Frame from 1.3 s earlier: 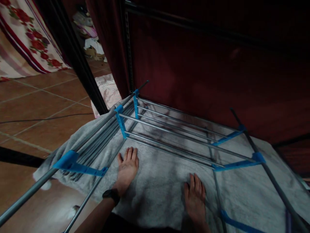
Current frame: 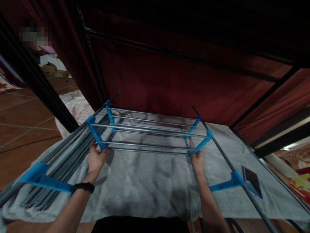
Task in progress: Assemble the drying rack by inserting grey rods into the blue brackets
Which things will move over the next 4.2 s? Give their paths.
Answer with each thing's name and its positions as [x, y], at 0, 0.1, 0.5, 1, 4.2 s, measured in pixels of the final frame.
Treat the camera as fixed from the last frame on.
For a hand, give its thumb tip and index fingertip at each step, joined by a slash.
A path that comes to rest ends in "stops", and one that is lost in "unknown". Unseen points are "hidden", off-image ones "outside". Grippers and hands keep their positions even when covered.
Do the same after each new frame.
drying rack with grey rods and blue brackets: [149, 139] [148, 139] [155, 142] [157, 145] [155, 140]
left hand: [105, 149]/[98, 143] [106, 147]/[101, 143] [107, 144]/[108, 146] [109, 158]/[103, 150] [113, 97]/[105, 101]
right hand: [193, 152]/[194, 150] [193, 152]/[193, 151] [195, 151]/[196, 154] [189, 162]/[199, 153] [166, 181]/[165, 172]

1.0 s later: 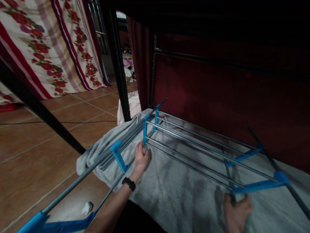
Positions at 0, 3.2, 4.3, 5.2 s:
grey metal rod: hidden [201, 110] [167, 176] [176, 163]
left hand: [146, 150]/[144, 142] [175, 104]/[163, 104] [172, 179]/[172, 176] [180, 166]/[180, 165]
right hand: [226, 195]/[245, 192] [192, 201]/[192, 189] [237, 189]/[231, 183] [240, 177]/[238, 177]

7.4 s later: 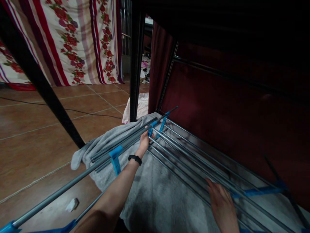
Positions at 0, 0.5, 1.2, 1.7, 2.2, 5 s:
grey metal rod: [188, 168] [185, 167] [180, 161] [180, 162] [180, 163] [204, 169]
right hand: [208, 191]/[206, 180] [162, 150]/[160, 144] [151, 140]/[153, 134] [152, 138]/[153, 136] [151, 138]/[153, 136] [201, 180]/[201, 178]

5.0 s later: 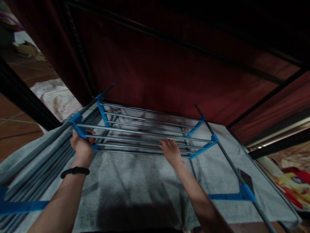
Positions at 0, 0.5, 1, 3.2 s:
right hand: [160, 147]/[160, 145] [160, 147]/[158, 143] [195, 157]/[197, 152] [196, 145]/[202, 141]

